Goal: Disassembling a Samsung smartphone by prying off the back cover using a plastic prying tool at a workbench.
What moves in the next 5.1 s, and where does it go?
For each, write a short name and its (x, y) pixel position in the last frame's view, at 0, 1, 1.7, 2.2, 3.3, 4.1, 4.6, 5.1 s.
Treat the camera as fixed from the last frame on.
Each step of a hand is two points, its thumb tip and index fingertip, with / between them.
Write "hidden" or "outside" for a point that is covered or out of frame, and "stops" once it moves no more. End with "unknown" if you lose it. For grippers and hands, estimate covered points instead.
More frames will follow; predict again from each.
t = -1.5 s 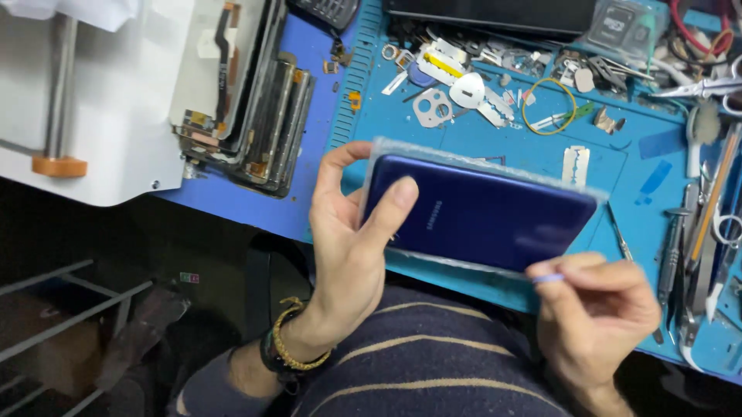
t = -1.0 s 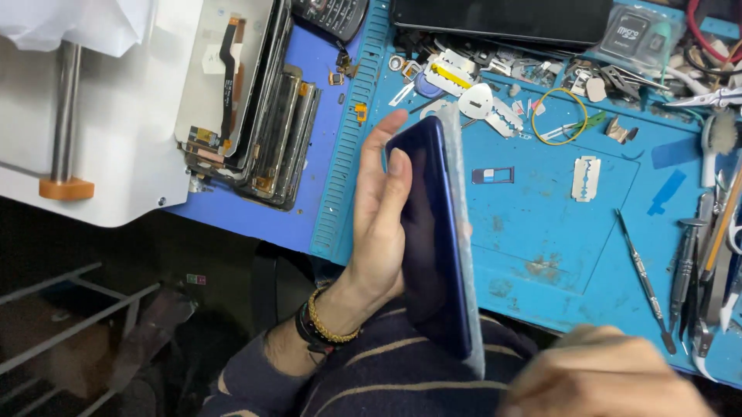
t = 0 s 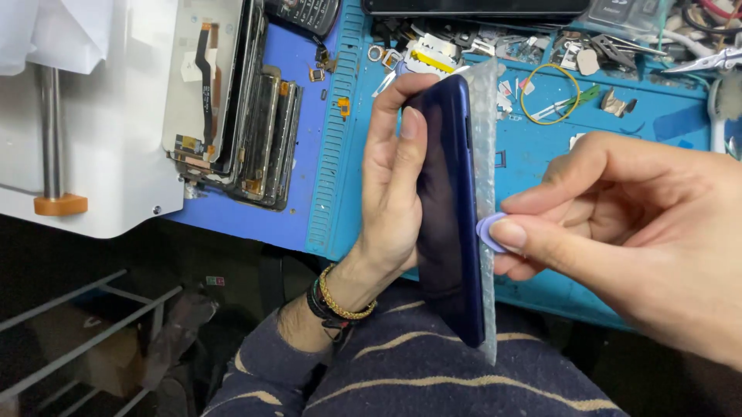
blue Samsung smartphone with bubble wrap sheet: (448, 208) (461, 213) (470, 205) (467, 215) (472, 245) (488, 293) (493, 323) (499, 320)
purple plastic prying pick: (492, 232) (513, 226) (524, 227) (520, 235) (511, 218) (541, 236) (547, 281) (549, 293)
left hand: (415, 117)/(433, 96) (448, 143)/(441, 117) (457, 142)/(441, 118) (459, 149)/(447, 125) (463, 154)/(477, 133) (479, 215)/(485, 190) (484, 244)/(499, 230) (494, 243)/(508, 226)
right hand: (517, 223)/(522, 213) (530, 217)/(539, 214) (535, 224)/(541, 221) (531, 229)/(533, 227) (533, 203)/(542, 196) (558, 223)/(567, 216) (565, 277)/(571, 272) (565, 289)/(569, 287)

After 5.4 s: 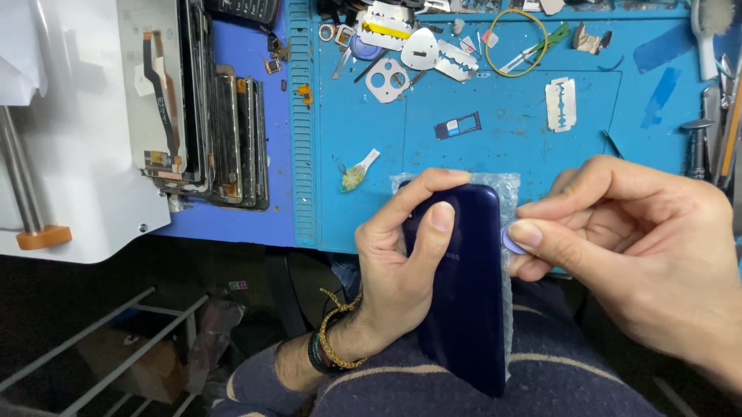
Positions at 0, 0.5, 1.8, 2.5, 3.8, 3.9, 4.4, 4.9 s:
blue Samsung smartphone with bubble wrap sheet: (464, 285) (463, 292) (463, 306) (466, 319) (455, 335) (451, 339) (457, 338) (426, 269)
purple plastic prying pick: (514, 237) (519, 238) (528, 217) (542, 216) (487, 214) (485, 214) (478, 211) hidden
left hand: (446, 208)/(458, 188) (447, 221)/(457, 196) (453, 235)/(464, 200) (471, 248)/(482, 225) (464, 294)/(440, 179) (461, 297)/(432, 176) (467, 309)/(423, 164) (417, 212)/(382, 121)
right hand: (529, 231)/(533, 226) (531, 226)/(538, 221) (536, 198)/(537, 192) (541, 194)/(540, 190) (452, 204)/(477, 208) (457, 201)/(479, 203) (452, 199)/(473, 198) (540, 200)/(549, 182)

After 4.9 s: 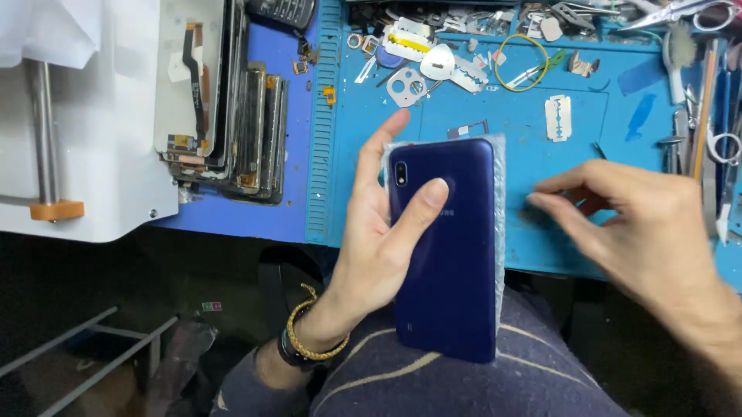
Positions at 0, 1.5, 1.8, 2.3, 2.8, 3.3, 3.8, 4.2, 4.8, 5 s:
blue Samsung smartphone with bubble wrap sheet: (446, 248) (492, 171) (497, 178) (484, 183) (500, 187) (500, 181) (501, 185) (504, 191) (498, 183) (498, 182)
left hand: (443, 191)/(408, 113) (547, 168)/(496, 72) (525, 167)/(492, 84) (497, 198)/(397, 128) (488, 221)/(496, 145) (488, 198)/(500, 132) (481, 177)/(491, 137) (488, 175)/(496, 143) (525, 190)/(551, 141) (522, 200)/(552, 138)
right hand: (544, 195)/(552, 178) (533, 220)/(527, 196) (537, 221)/(537, 216) (543, 217)/(531, 167) (545, 203)/(529, 153) (539, 196)/(530, 155) (557, 172)/(529, 161) (558, 175)/(537, 175) (551, 170)/(536, 168) (547, 169)/(533, 165)

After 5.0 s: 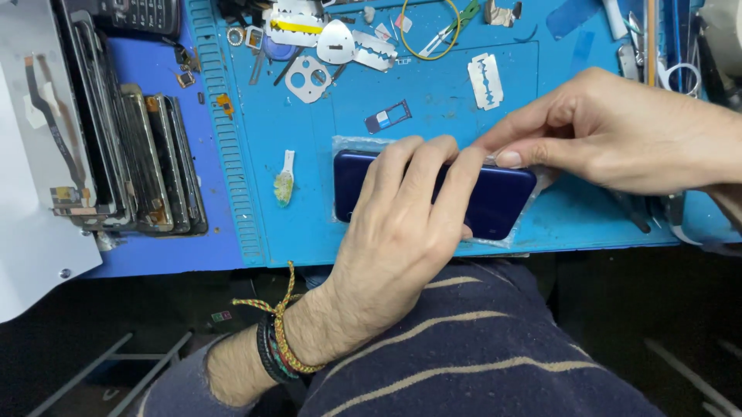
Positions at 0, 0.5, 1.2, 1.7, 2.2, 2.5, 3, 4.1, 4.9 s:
blue Samsung smartphone with bubble wrap sheet: (435, 193) (432, 198) (430, 200) (430, 200) (427, 214) (414, 196) (430, 177) (447, 192) (453, 194)
purple plastic prying pick: (480, 169) (480, 169) (480, 169) (480, 169) (480, 169) (480, 169) (480, 169) (551, 122) (501, 163)
left hand: (457, 219)/(472, 148) (460, 227)/(468, 152) (457, 212)/(472, 154) (446, 207)/(460, 175) (456, 219)/(470, 177) (448, 209)/(456, 168) (457, 202)/(467, 177) (476, 222)/(477, 165) (483, 224)/(476, 170)
right hand: (492, 164)/(482, 155) (494, 170)/(476, 159) (500, 176)/(477, 161) (492, 178)/(474, 158) (560, 56)/(539, 18) (603, 88)/(607, 37) (538, 141)/(521, 91) (574, 155)/(600, 134) (568, 172)/(566, 156)

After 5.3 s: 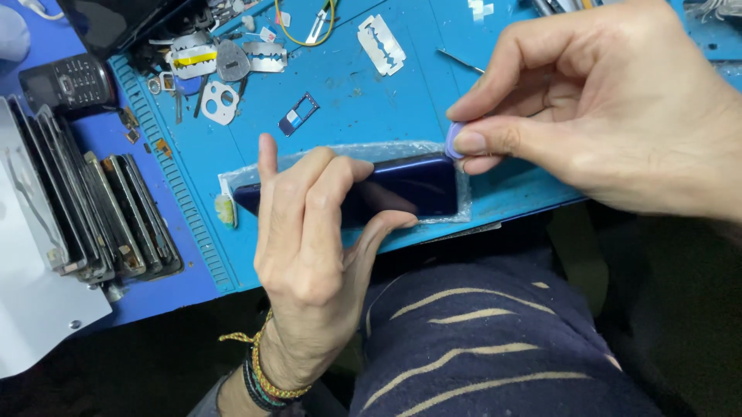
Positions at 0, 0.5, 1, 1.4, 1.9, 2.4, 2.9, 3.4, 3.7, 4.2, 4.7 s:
blue Samsung smartphone with bubble wrap sheet: (351, 193) (350, 193) (350, 194) (352, 197) (352, 196) (352, 194) (353, 196) (351, 196) (351, 201) (350, 204) (343, 210)
purple plastic prying pick: (454, 140) (460, 143) (465, 151) (464, 153) (464, 150) (463, 157) (512, 119) (463, 137) (459, 146) (453, 147) (469, 153)
right hand: (469, 139)/(469, 126) (471, 140)/(472, 131) (476, 151)/(479, 140) (474, 153)/(494, 146) (474, 153)/(489, 142) (477, 161)/(483, 155) (513, 130)/(523, 96) (472, 136)/(477, 119) (470, 140)/(468, 133) (459, 137)/(456, 128) (463, 149)/(462, 140)

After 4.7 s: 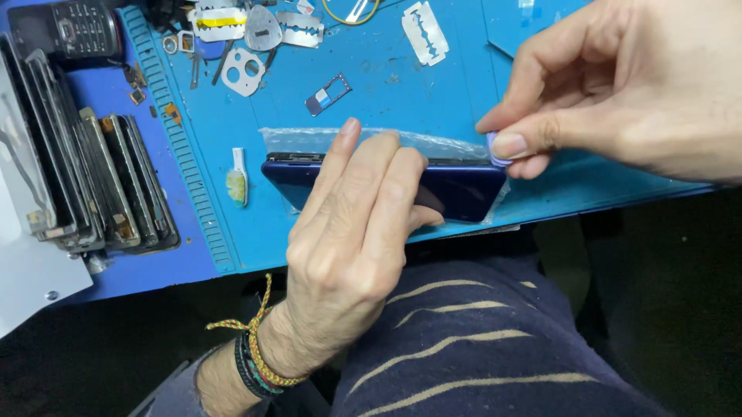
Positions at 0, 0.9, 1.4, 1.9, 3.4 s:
blue Samsung smartphone with bubble wrap sheet: (385, 189) (380, 188) (374, 175) (374, 172) (396, 165)
purple plastic prying pick: (497, 148) (505, 136) (506, 142) (511, 153) (524, 157)
left hand: (434, 198)/(412, 145) (430, 207)/(402, 145) (424, 183)/(403, 138) (423, 178)/(401, 136) (421, 228)/(421, 114)
right hand: (504, 141)/(504, 133) (523, 118)/(517, 113) (514, 134)/(515, 127) (523, 147)/(522, 137) (536, 161)/(545, 140)

